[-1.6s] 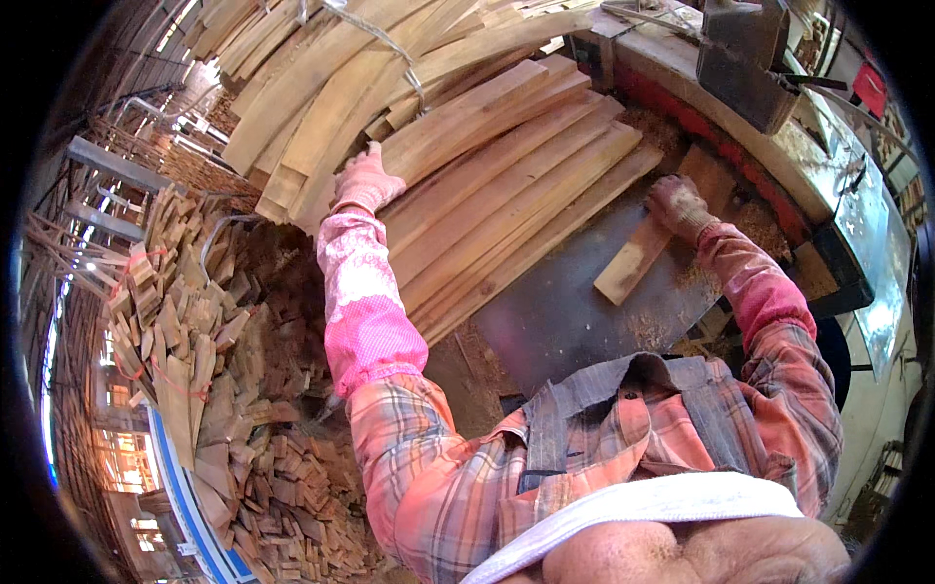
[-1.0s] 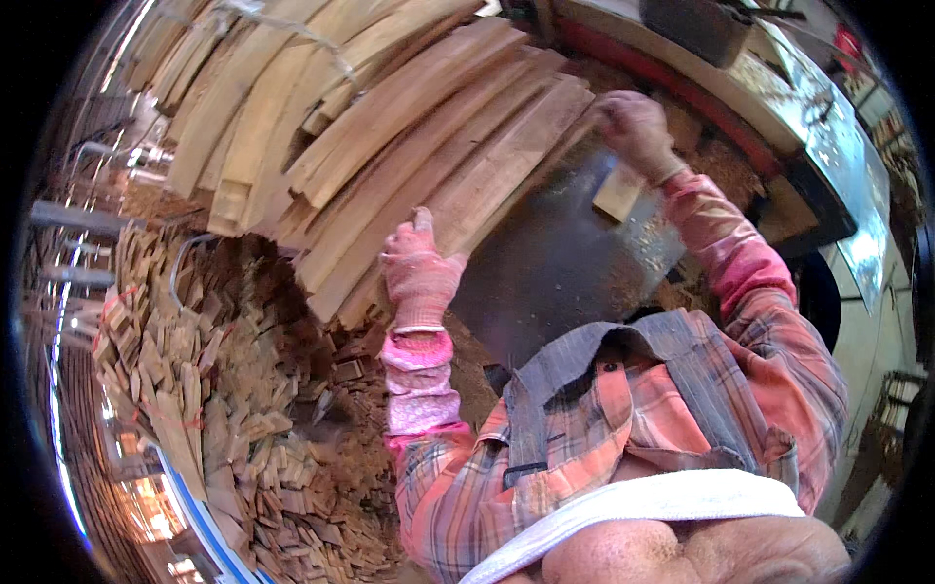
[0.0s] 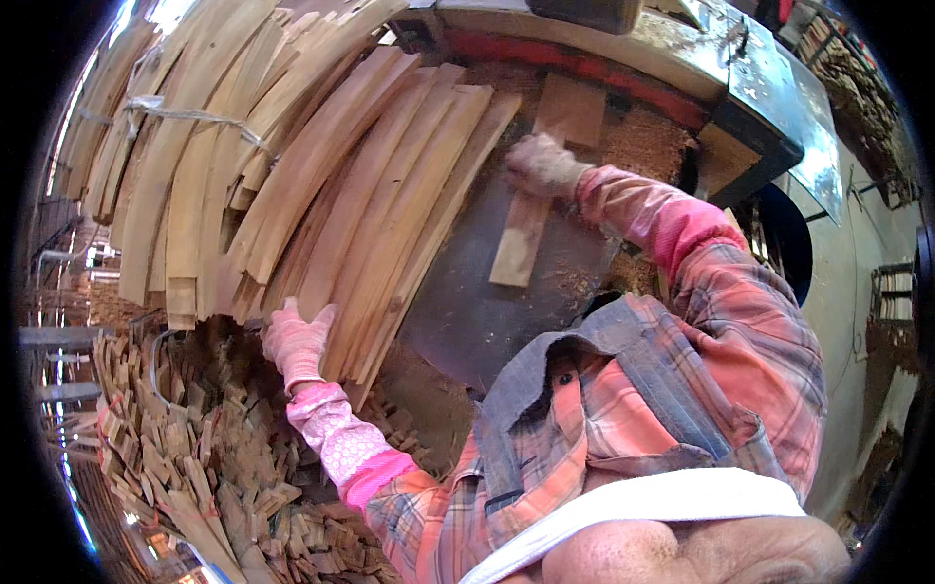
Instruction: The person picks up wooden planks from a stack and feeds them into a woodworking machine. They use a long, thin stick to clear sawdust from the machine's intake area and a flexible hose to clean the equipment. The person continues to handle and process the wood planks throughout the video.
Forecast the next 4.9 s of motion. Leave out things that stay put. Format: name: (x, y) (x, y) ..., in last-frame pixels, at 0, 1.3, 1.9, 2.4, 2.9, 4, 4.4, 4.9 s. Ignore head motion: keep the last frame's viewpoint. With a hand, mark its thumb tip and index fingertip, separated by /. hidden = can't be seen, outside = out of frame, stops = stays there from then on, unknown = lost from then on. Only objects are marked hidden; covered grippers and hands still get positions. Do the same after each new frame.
wooden plank: (532, 190) (579, 117) hidden hidden hidden hidden hidden hidden
wooden plank: (358, 197) (377, 218) (504, 237) (583, 166) (584, 177) hidden hidden hidden
wooden plank: hidden hidden (341, 269) (386, 257) (499, 287) (601, 195) (590, 209) (604, 170)
wooden plank: hidden hidden hidden hidden (379, 271) (409, 273) (445, 248) (496, 252)
left hand: (332, 314)/(289, 302) (323, 320)/(326, 312) (392, 307)/(337, 289) (385, 332)/(349, 317) (469, 368)/(462, 353) (388, 389)/(324, 388) (428, 416)/(373, 409) (477, 422)/(427, 411)
right hand: (509, 179)/(517, 168) (531, 174)/(522, 159) (481, 222)/(491, 210) (563, 113)/(562, 101) (545, 234)/(540, 226) (578, 132)/(583, 120) (569, 128)/(567, 114) (528, 344)/(517, 328)

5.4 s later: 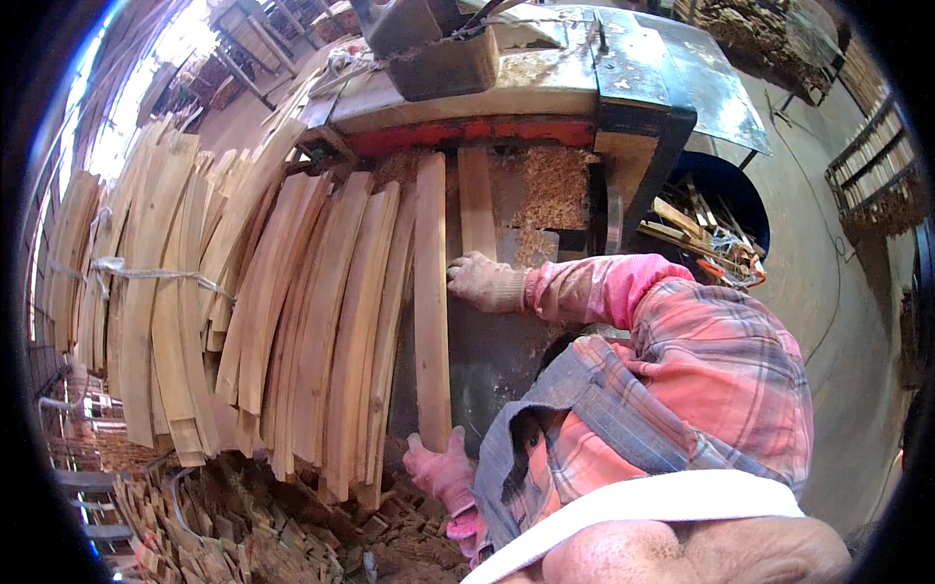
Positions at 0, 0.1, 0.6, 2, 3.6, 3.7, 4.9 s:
wooden plank: (431, 299) (433, 300) (454, 310) hidden hidden hidden hidden
left hand: (462, 433)/(416, 435) (465, 440)/(420, 441) (476, 444)/(433, 444) (782, 305)/(789, 287) (733, 323)/(722, 322) (734, 318)/(725, 317) unknown
right hand: (469, 294)/(456, 289) (477, 286)/(462, 280) (480, 224)/(473, 221) (744, 323)/(746, 307) (788, 282)/(787, 288) (779, 273)/(777, 279) unknown

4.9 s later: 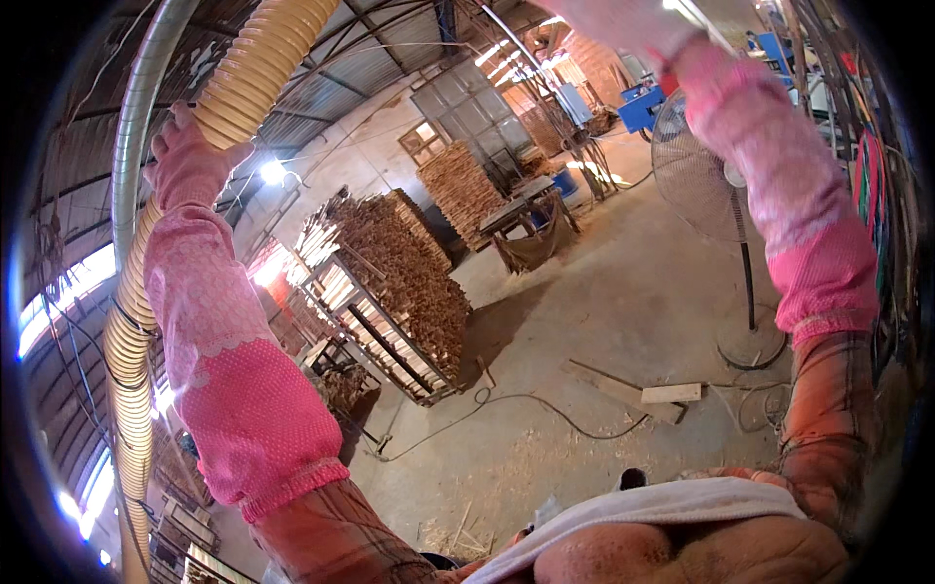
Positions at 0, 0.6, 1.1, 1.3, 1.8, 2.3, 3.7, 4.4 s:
long thin wooden stick: hidden hidden (393, 107) (444, 75) (442, 30) (498, 46) (587, 124) (587, 93)
yellow ribbed flexible hose: (197, 153) (232, 162) (264, 295) (261, 312) (272, 277) (286, 269) (256, 232) (223, 163)
left hand: (241, 142)/(181, 95) (276, 174)/(220, 136) (299, 298)/(261, 261) (292, 330)/(251, 290) (296, 297)/(267, 262) (308, 290)/(279, 247) (269, 273)/(240, 244) (249, 186)/(206, 172)
right hand: outside outside (489, 136)/(492, 121) (540, 154)/(543, 132) (438, 48)/(452, 38) (525, 103)/(536, 83) (633, 198)/(632, 190) (639, 190)/(634, 181)

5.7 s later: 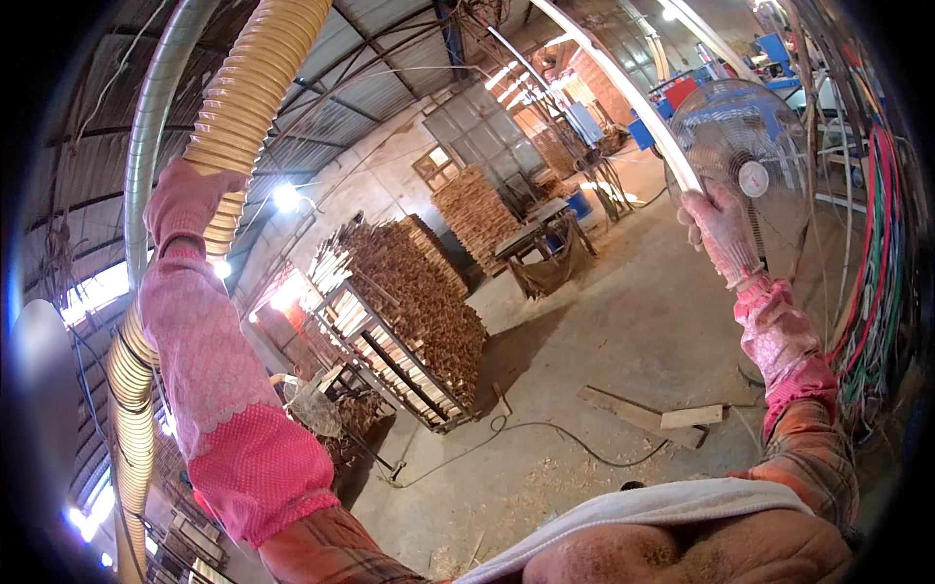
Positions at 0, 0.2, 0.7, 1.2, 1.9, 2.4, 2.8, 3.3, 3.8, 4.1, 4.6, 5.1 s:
long thin wooden stick: (631, 91) (630, 91) (581, 85) (578, 94) (470, 88) (532, 58) (552, 47) (543, 48) (529, 39) outside (521, 31) (560, 40)
yellow ribbed flexible hose: (212, 175) (214, 174) (214, 156) (228, 143) (229, 154) (233, 118) (236, 118) (237, 117) (232, 125) (265, 79) (221, 127) (229, 129)
left hand: (230, 184)/(189, 178) (227, 187)/(192, 171) (248, 151)/(207, 124) (286, 125)/(240, 93) (281, 145)/(223, 85) (293, 104)/(258, 30) (279, 111)/(248, 44) (278, 113)/(249, 43) (273, 120)/(245, 52) (294, 78)/(275, 9) (264, 105)/(231, 45) (275, 107)/(240, 53)
right hand: (687, 193)/(680, 189) (686, 196)/(678, 190) (653, 193)/(642, 182) (635, 199)/(623, 199) (528, 121)/(499, 140) (566, 106)/(545, 117) (594, 114)/(583, 118) (590, 122)/(577, 123) (580, 110)/(571, 122) (500, 22)/(499, 22) (585, 97)/(575, 113) (592, 87)/(585, 103)

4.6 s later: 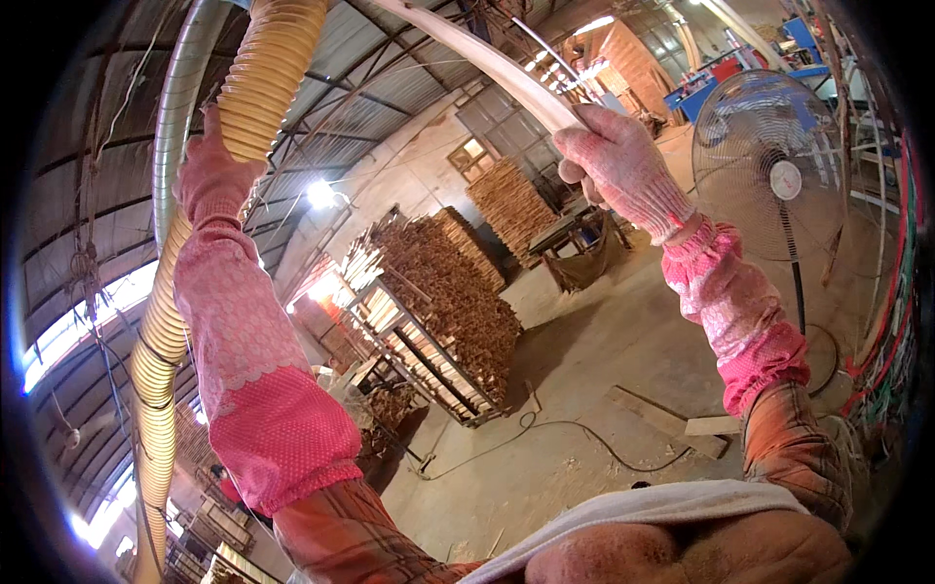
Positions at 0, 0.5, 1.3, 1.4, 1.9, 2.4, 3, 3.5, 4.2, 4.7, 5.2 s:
long thin wooden stick: (485, 58) (532, 61) (492, 415) (509, 491) outside outside hidden hidden hidden hidden hidden
yellow ribbed flexible hose: (226, 161) (235, 162) (173, 501) (173, 501) hidden hidden hidden hidden hidden hidden hidden
left hand: (251, 156)/(210, 101) (263, 155)/(221, 107) (508, 494)/(485, 466) (531, 577)/(522, 573) outside unknown
right hand: (563, 129)/(556, 145) (572, 115)/(569, 132) (561, 454)/(562, 454) (576, 514)/(578, 516) outside outside outside unknown

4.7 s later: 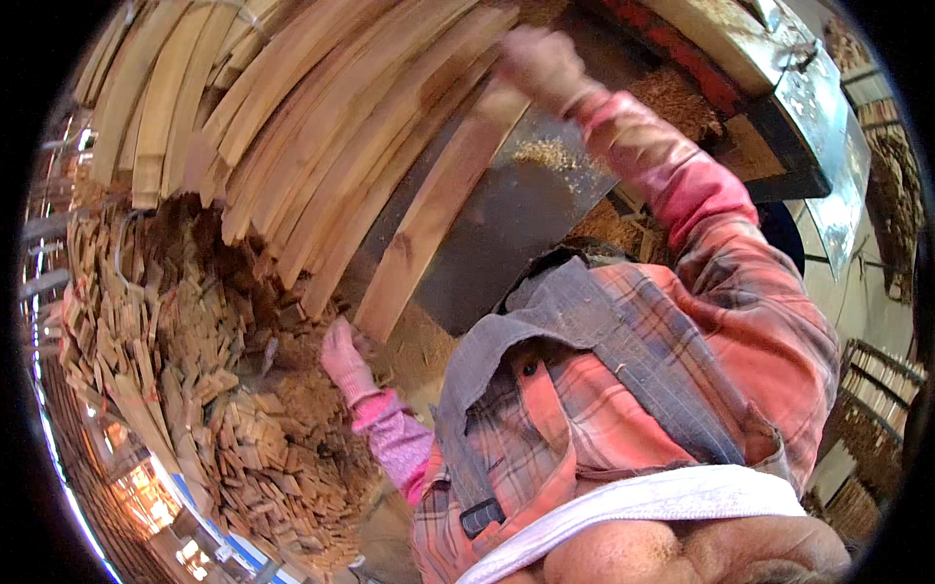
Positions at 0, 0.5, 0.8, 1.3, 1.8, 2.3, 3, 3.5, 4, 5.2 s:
wooden plank: (438, 204) (527, 125) (572, 124) (603, 115) (632, 86) (632, 86) (632, 86) hidden hidden hidden
wooden plank: (383, 182) (383, 182) (383, 182) (383, 182) (425, 185) (482, 151) (524, 140) (511, 153) (556, 138) (639, 78)
wooden plank: hidden hidden hidden (403, 103) (403, 103) (403, 103) (403, 103) (403, 103) (403, 103) (550, 123)
left hand: (341, 322)/(347, 319) (418, 268)/(403, 249) (484, 238)/(471, 210) (382, 251)/(349, 243) (356, 320)/(355, 313) (405, 291)/(400, 286) (457, 290)/(429, 259) (404, 302)/(387, 272) (495, 259)/(478, 228) (433, 252)/(413, 238)
right hand: (513, 63)/(514, 56) (487, 140)/(489, 130) (520, 117)/(520, 106) (563, 112)/(558, 98) (420, 200)/(416, 186) (461, 169)/(467, 158) (485, 148)/(496, 142) (464, 186)/(472, 169) (545, 120)/(545, 113) (523, 137)/(520, 121)

